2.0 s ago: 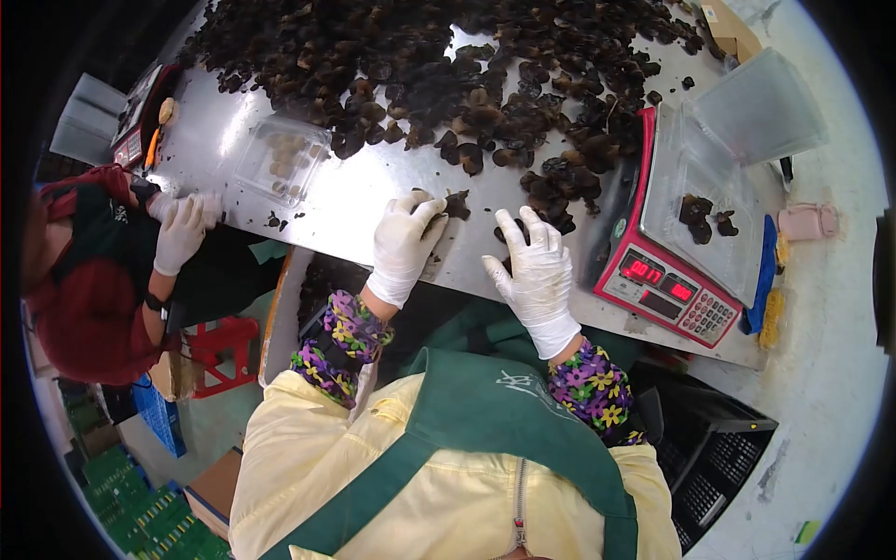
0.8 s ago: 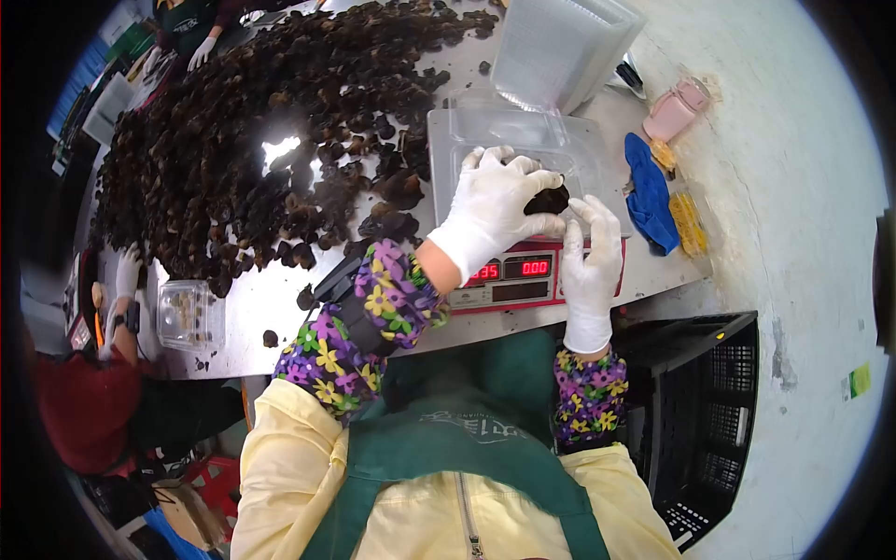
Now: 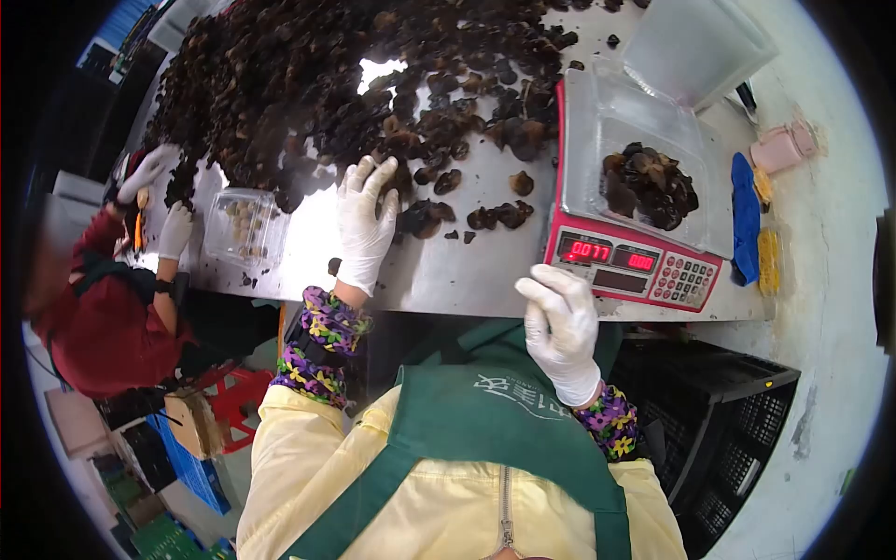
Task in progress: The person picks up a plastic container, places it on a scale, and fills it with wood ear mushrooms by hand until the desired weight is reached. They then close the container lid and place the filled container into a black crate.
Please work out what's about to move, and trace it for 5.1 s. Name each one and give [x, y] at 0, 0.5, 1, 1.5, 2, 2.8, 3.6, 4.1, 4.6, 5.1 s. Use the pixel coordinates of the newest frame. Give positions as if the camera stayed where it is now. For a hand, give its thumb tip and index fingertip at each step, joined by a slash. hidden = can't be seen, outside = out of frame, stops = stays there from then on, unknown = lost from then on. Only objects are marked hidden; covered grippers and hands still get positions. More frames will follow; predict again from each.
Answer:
handful of wood ear mushroom scraps: hidden hidden hidden [336, 192] [321, 233] [326, 239] [283, 264] [279, 292] hidden hidden
brown wood ear mushroom piece: hidden hidden hidden hidden hidden [321, 196] [378, 177] hidden hidden hidden
small bunch of wood ear mushrooms: hidden hidden hidden hidden hidden hidden hidden hidden [396, 216] [427, 210]
left hand: [390, 191]/[393, 167] [409, 230]/[398, 206] [400, 214]/[369, 169] [350, 187]/[342, 174] [285, 208]/[306, 200] [303, 224]/[328, 193] [250, 240]/[277, 229] [230, 267]/[255, 239] [349, 246]/[339, 219] [349, 233]/[341, 221]
right hand: [533, 298]/[525, 283] [457, 222]/[452, 202] [470, 199]/[466, 186] [456, 209]/[448, 200] [409, 223]/[402, 212] [364, 210]/[352, 194] [376, 198]/[381, 189] [372, 256]/[372, 240] [418, 230]/[420, 220] [419, 215]/[423, 201]

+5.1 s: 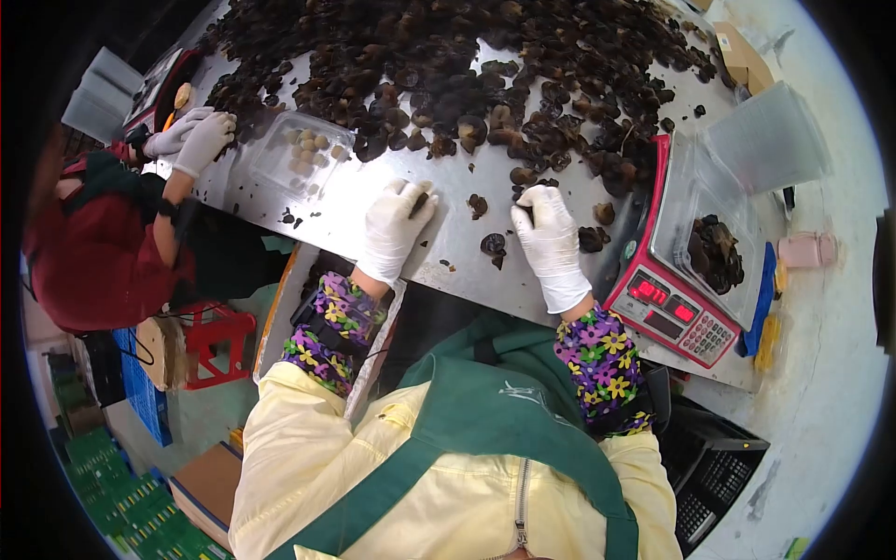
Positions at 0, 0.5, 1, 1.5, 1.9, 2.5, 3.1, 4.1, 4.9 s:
handful of wood ear mushrooms: [419, 204] [493, 252] [647, 209] [742, 261] hidden hidden hidden hidden hidden
small bunch of wood ear mushrooms: [528, 210] [714, 245] hidden hidden hidden hidden hidden hidden hidden
handful of wood ear mushrooms: hidden hidden hidden hidden hidden [552, 165] [480, 149] [519, 164] [711, 237]
left hand: [434, 204]/[428, 189] [488, 254]/[504, 234] [657, 219]/[666, 206] [746, 268]/[762, 243] [715, 242]/[726, 203] [565, 173]/[578, 148] [488, 162]/[495, 135] [537, 170]/[541, 159] [737, 276]/[767, 236]
right hand: [513, 211]/[524, 199] [704, 243]/[717, 231] [754, 294]/[765, 283] [749, 306]/[758, 296] [740, 276]/[756, 258] [682, 336]/[690, 321] [664, 316]/[669, 303] [739, 317]/[760, 302] [744, 326]/[760, 312]

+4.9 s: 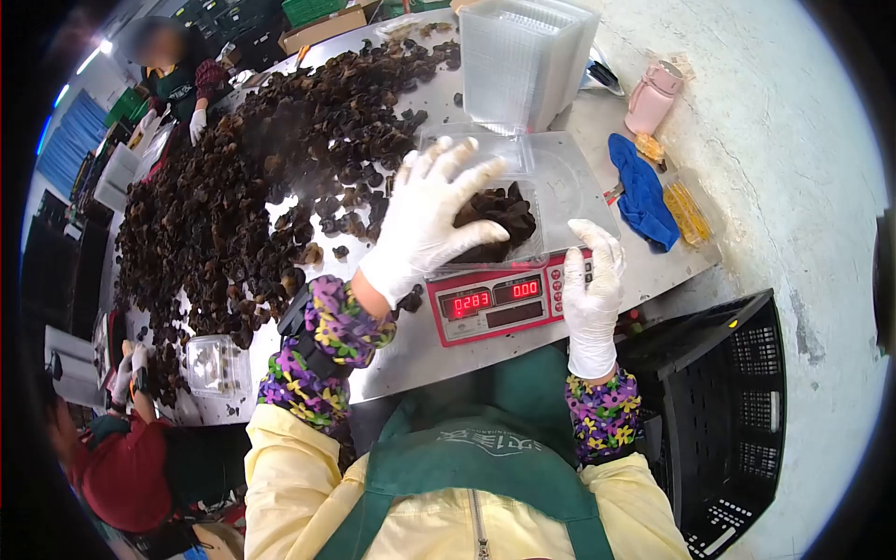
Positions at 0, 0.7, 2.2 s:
clear plastic clamshell container: [487, 206] [487, 206] [476, 243]
handful of wood ear mushrooms: [479, 213] [457, 217] hidden
left hand: [498, 231]/[495, 167] [336, 295]/[341, 284] [412, 303]/[406, 272]
right hand: [574, 252]/[575, 226] [568, 242]/[564, 221] [540, 298]/[544, 284]

